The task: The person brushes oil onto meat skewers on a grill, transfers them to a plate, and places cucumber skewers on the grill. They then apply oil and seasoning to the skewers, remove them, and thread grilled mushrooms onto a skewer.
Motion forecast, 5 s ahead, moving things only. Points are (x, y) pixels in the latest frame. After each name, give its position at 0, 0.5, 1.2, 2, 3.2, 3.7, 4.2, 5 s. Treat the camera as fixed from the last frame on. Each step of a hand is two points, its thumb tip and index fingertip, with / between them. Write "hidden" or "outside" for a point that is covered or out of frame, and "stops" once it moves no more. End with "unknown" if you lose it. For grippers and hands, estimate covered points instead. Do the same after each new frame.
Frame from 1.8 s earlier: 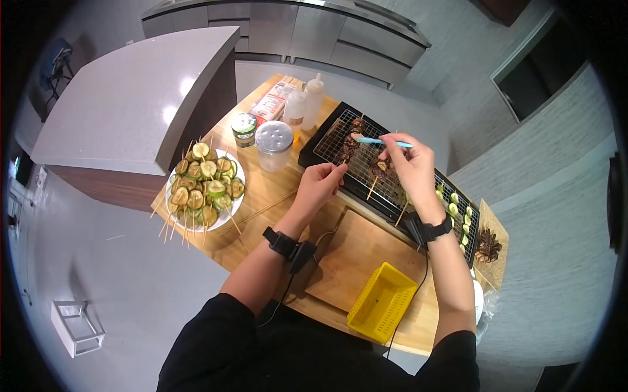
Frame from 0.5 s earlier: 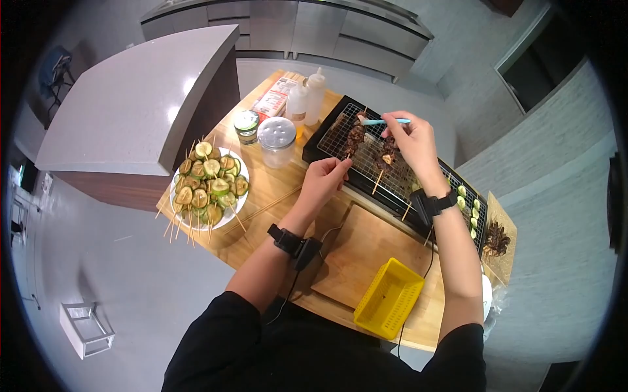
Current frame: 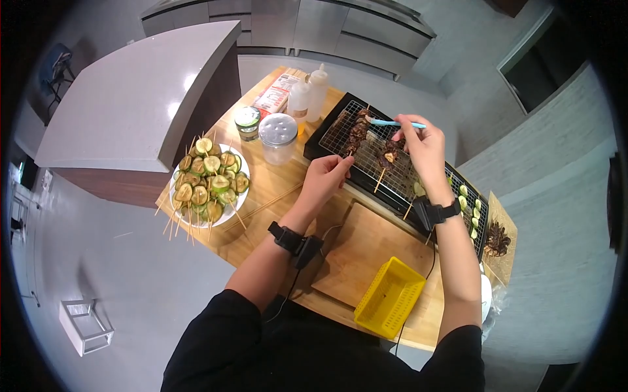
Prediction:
light blue basting brush: (392, 123) (388, 141) (389, 146) (396, 120) (401, 141) (384, 148) (385, 136) (385, 118)
right hand: (397, 121)/(393, 122) (396, 137)/(391, 137) (394, 146)/(388, 145) (399, 118)/(395, 119) (407, 142)/(401, 139) (389, 149)/(383, 146) (393, 132)/(388, 130) (389, 115)/(384, 117)

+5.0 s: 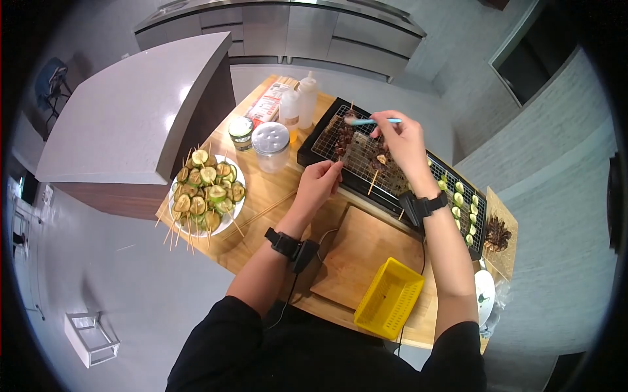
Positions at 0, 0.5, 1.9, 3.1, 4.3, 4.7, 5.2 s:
light blue basting brush: (374, 121) (376, 117) (383, 136) (383, 123) (425, 167) (431, 159) (415, 164)
left hand: (341, 162)/(339, 180) (341, 162)/(340, 180) (341, 161)/(339, 179) (334, 157)/(328, 174) (353, 182)/(343, 203) (379, 182)/(374, 202) (378, 185)/(372, 202)
right hand: (378, 117)/(373, 119) (381, 112)/(376, 115) (393, 133)/(385, 133) (390, 119)/(384, 120) (433, 168)/(426, 164) (437, 162)/(431, 158) (421, 167)/(416, 164)

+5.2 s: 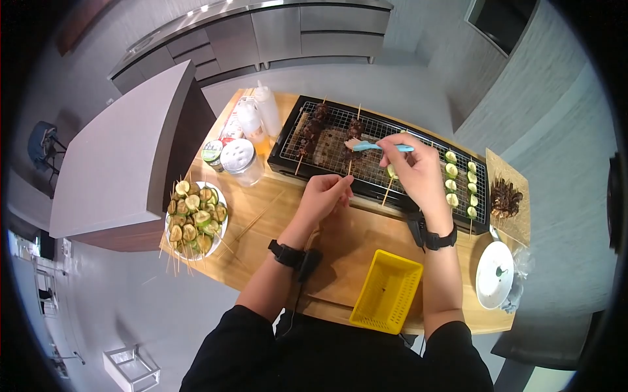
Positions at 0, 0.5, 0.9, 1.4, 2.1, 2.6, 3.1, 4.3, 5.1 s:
light blue basting brush: (379, 147) (386, 142) (391, 136) (382, 145) (383, 135) (383, 130) (385, 135) (393, 142) (384, 146)
right hand: (385, 148)/(380, 147) (393, 141)/(389, 141) (395, 135)/(391, 133) (384, 145)/(383, 143) (387, 136)/(384, 133) (388, 132)/(385, 127) (390, 134)/(387, 132) (400, 138)/(395, 136) (390, 141)/(386, 139)

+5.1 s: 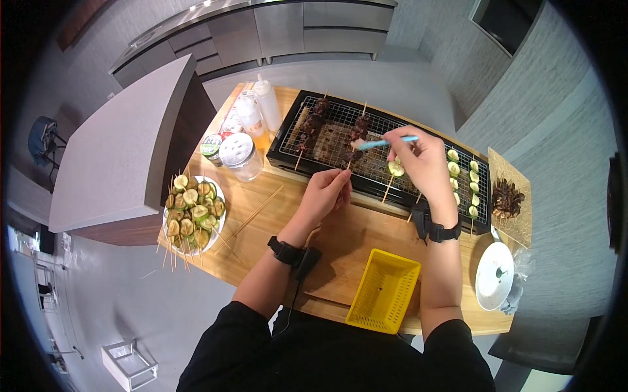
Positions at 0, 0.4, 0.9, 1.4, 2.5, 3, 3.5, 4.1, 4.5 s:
light blue basting brush: (385, 142) (387, 133) (384, 129) (385, 124) (383, 141) (378, 153) (382, 146) (387, 142) (380, 142)
right hand: (391, 136)/(387, 135) (393, 131)/(390, 129) (391, 127)/(387, 124) (390, 126)/(386, 121) (387, 137)/(385, 138) (384, 146)/(379, 148) (390, 138)/(383, 141) (398, 137)/(390, 138) (387, 138)/(383, 136)

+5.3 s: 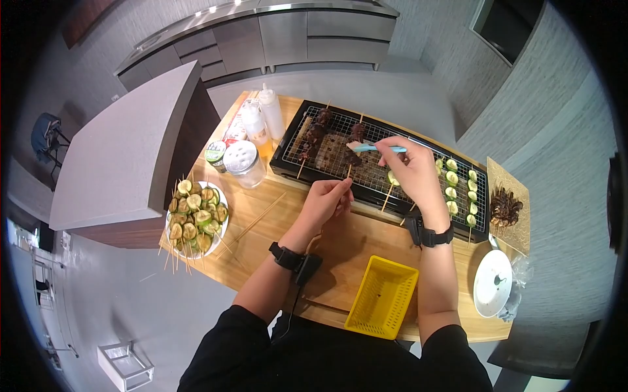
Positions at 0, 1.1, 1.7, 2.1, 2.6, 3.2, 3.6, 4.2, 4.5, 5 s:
light blue basting brush: (377, 148) (383, 131) (380, 150) (432, 152) (456, 164) (439, 177) (433, 177) (437, 161) (435, 156) (433, 156)
left hand: (349, 178)/(349, 200) (350, 179)/(348, 200) (350, 180)/(348, 201) (350, 178)/(344, 207) (389, 211)/(381, 221) (399, 209)/(392, 219) stops
right hand: (385, 145)/(381, 142) (386, 134)/(384, 132) (386, 150)/(382, 148) (446, 150)/(437, 149) (463, 163)/(457, 160) (443, 174)/(441, 175) (439, 171)/(437, 171) (440, 161)/(438, 160) (438, 159)/(437, 157) (439, 156)/(437, 154)

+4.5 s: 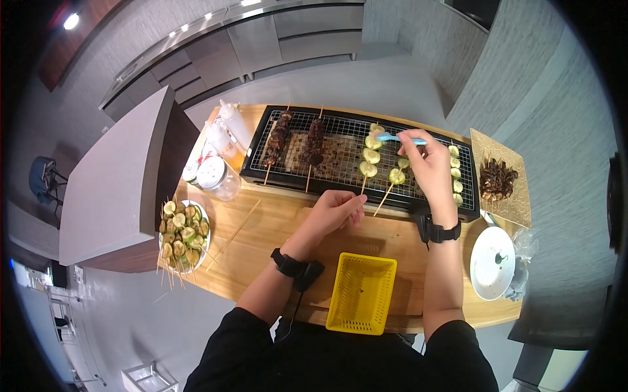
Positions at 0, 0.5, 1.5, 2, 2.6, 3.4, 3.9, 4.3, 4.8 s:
light blue basting brush: (398, 138) (397, 138) (397, 149) (386, 157) (385, 151) (382, 136) (376, 134) (381, 139) (379, 150)
cucumber slice skewer: (371, 155) (371, 155) (359, 152) stops
right hand: (402, 140)/(401, 139) (403, 137)/(402, 136) (407, 144)/(401, 144) (393, 154)/(388, 156) (393, 145)/(390, 144) (389, 141)/(385, 134) (381, 147)/(380, 137) (387, 144)/(384, 139) (389, 148)/(383, 149)

